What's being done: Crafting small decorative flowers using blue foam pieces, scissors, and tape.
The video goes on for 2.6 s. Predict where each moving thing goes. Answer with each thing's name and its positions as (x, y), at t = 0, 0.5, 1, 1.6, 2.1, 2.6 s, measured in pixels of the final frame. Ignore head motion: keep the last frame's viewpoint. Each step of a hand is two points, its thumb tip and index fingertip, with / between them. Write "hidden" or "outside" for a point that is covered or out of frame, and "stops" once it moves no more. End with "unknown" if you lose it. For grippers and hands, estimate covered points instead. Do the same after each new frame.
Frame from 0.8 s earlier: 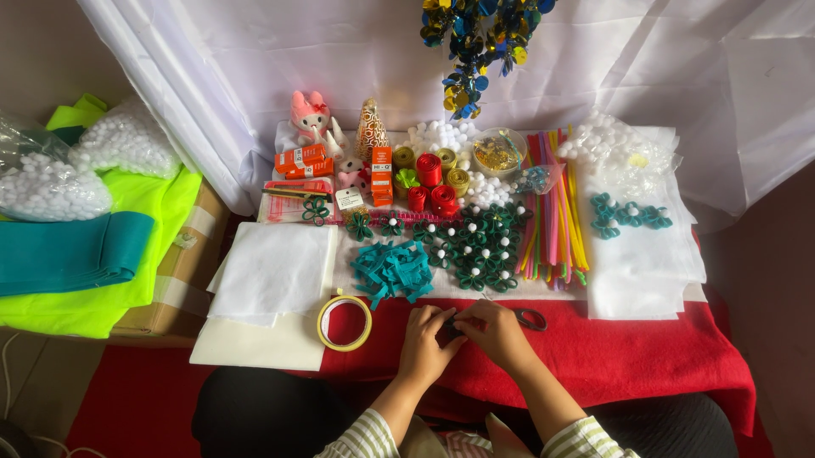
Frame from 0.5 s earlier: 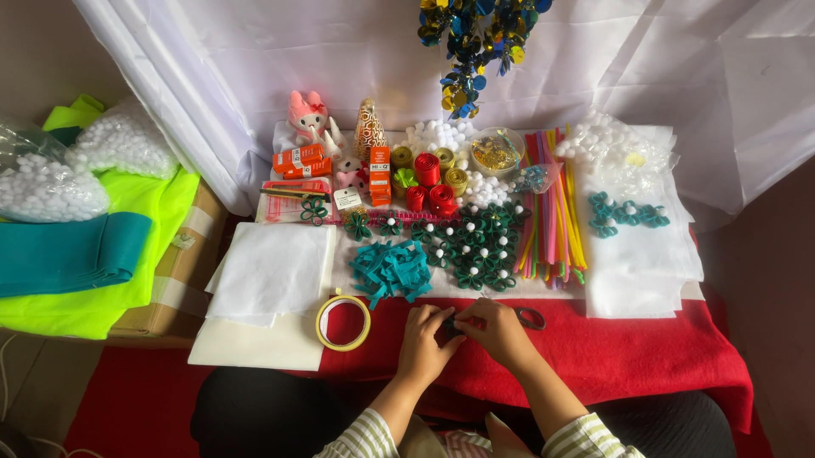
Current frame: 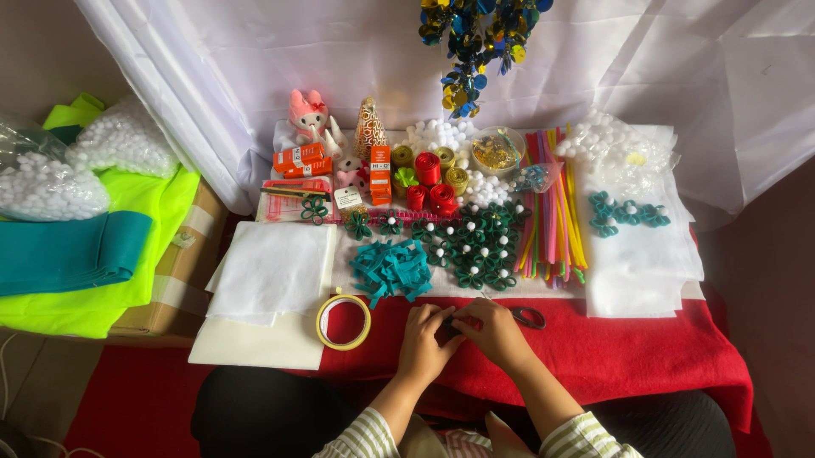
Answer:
dark green flower with white bead center: (448, 327) (449, 325) (451, 325) (450, 327) (456, 324) (470, 314)
left hand: (459, 338)/(454, 311) (461, 338)/(451, 304) (461, 339)/(454, 310) (461, 338)/(453, 310) (463, 342)/(452, 305) (467, 342)/(439, 292)
right hand: (458, 327)/(456, 317) (462, 331)/(455, 320) (461, 328)/(458, 319) (460, 333)/(454, 322) (470, 324)/(470, 317) (482, 316)/(483, 311)

